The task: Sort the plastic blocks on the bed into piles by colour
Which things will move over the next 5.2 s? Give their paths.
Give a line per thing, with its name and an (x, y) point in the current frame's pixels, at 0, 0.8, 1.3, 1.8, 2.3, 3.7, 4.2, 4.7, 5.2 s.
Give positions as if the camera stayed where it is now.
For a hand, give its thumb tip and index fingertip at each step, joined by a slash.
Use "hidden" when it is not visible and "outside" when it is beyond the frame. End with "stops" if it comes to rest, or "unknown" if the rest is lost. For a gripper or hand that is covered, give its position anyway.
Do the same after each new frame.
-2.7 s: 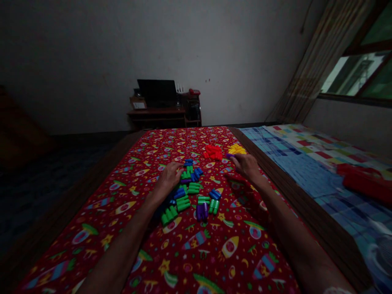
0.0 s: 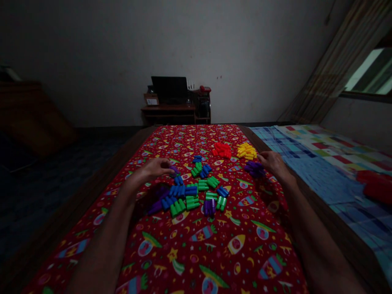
purple plastic block: (173, 171) (249, 165) hidden hidden hidden hidden hidden hidden hidden
purple plastic block: (163, 193) (162, 192) (166, 189) (165, 184) (198, 190) hidden hidden hidden hidden
purple plastic block: (155, 207) (155, 207) (155, 207) (155, 207) hidden (252, 164) hidden hidden hidden
left hand: (176, 173)/(172, 173) (159, 198)/(162, 190) (161, 189)/(160, 193) (168, 186)/(168, 183) (194, 196)/(193, 189) (208, 211)/(215, 201) (208, 210)/(216, 205) (167, 173)/(172, 168) (162, 172)/(169, 169)
right hand: (257, 156)/(256, 161) (252, 170)/(254, 170) (240, 163)/(241, 168) (222, 183)/(223, 187) (207, 192)/(204, 192) (256, 163)/(252, 160) (240, 161)/(237, 162) (199, 183)/(197, 171) (189, 158)/(186, 166)

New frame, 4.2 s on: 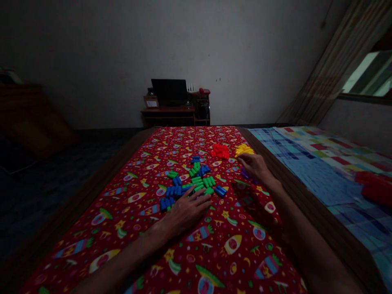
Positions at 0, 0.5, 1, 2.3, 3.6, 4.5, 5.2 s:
green plastic block: hidden (192, 170) (192, 170) (221, 164) (222, 170) hidden hidden
green plastic block: hidden hidden hidden hidden (162, 186) (164, 186) (208, 161)
left hand: (205, 211)/(213, 206) (165, 174)/(170, 169) (160, 173)/(168, 170) (171, 181)/(173, 178) (187, 191)/(190, 184) (162, 189)/(168, 183) (184, 192)/(188, 185)
right hand: (238, 162)/(234, 163) (197, 184)/(195, 171) (187, 159)/(184, 167) (221, 165)/(224, 169) (222, 161)/(222, 160) (219, 163)/(220, 165) (212, 164)/(210, 164)

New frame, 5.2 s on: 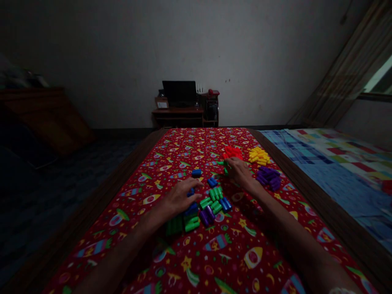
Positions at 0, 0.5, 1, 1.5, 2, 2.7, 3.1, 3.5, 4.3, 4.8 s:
green plastic block: (206, 203) (207, 195) (229, 170) hidden hidden hidden hidden hidden hidden hidden
green plastic block: (216, 207) (216, 207) (210, 196) (204, 186) hidden hidden hidden hidden hidden hidden
green plastic block: (192, 223) (192, 223) (192, 223) (192, 223) (192, 223) (195, 205) (197, 194) (232, 172) hidden hidden
left hand: (199, 195)/(203, 188) (204, 199)/(209, 190) (219, 218)/(224, 206) (206, 187)/(205, 183) (199, 210)/(202, 202) (188, 208)/(198, 201) (194, 184)/(198, 178) (188, 200)/(190, 198) (202, 188)/(200, 178) (170, 231)/(178, 215)
right hand: (226, 167)/(224, 167) (218, 174)/(217, 176) (234, 175)/(231, 176) (208, 191)/(203, 189) unknown

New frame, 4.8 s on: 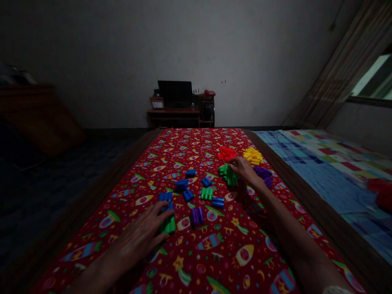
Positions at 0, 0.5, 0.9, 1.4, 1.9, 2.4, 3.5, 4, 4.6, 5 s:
green plastic block: (168, 225) (173, 199) (181, 207) (197, 191) (234, 169) hidden hidden hidden hidden hidden
green plastic block: (207, 194) (207, 194) (207, 194) (207, 194) (210, 192) (213, 180) (236, 179) hidden hidden hidden
left hand: (162, 233)/(171, 216) (172, 202)/(171, 202) (181, 193)/(180, 195) (181, 200)/(185, 201) (207, 205)/(214, 199) (213, 183)/(215, 179) (188, 171)/(191, 172) (178, 177)/(183, 177) (162, 177)/(167, 176) (162, 178)/(168, 176)
right hand: (229, 166)/(228, 165) (200, 190)/(197, 191) (188, 209)/(184, 200) (205, 184)/(200, 184) (241, 165)/(241, 167) (241, 156)/(240, 160) (239, 159)/(238, 162) (236, 166)/(233, 167) (241, 190)/(239, 183) (239, 179)/(237, 169)

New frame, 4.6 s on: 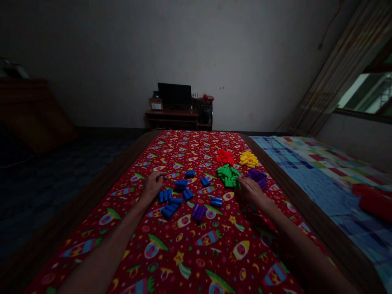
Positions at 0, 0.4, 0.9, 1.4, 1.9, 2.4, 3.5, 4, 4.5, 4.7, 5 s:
purple plastic block: (198, 212) (198, 212) (198, 212) (198, 212) (199, 211) (232, 174) (232, 174) hidden hidden hidden hidden
blue plastic block: (190, 173) (190, 173) (190, 173) (189, 175) (192, 185) stops
left hand: (162, 177)/(167, 176) (162, 177)/(168, 176) (162, 178)/(168, 177) (175, 176)/(179, 170) (184, 180)/(192, 181) (182, 182)/(186, 183) stops
right hand: (238, 190)/(236, 184) (236, 180)/(235, 171) (237, 171)/(235, 168) (187, 175)/(187, 175) (200, 212)/(195, 203) (247, 163)/(246, 171) (271, 168)/(263, 164) (265, 166)/(261, 167) (238, 181)/(236, 171) (232, 177)/(231, 168) (233, 171)/(232, 168)

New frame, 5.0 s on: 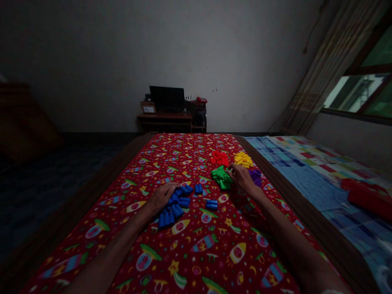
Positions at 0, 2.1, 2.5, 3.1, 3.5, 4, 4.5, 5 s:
blue plastic block: (198, 189) hidden (241, 200) hidden hidden hidden hidden hidden
blue plastic block: (187, 189) (187, 189) (194, 189) (243, 198) hidden hidden hidden hidden
blue plastic block: hidden (186, 201) (186, 201) (186, 201) (186, 201) (219, 199) (243, 197) hidden
blue plastic block: hidden hidden hidden hidden (179, 194) (179, 194) (179, 191) (221, 197)
left hand: (176, 187)/(181, 188) (179, 191)/(183, 186) (195, 195)/(197, 184) (186, 202)/(189, 193) (180, 202)/(181, 190) (201, 212)/(205, 200) (183, 192)/(183, 188) (204, 203)/(206, 193)

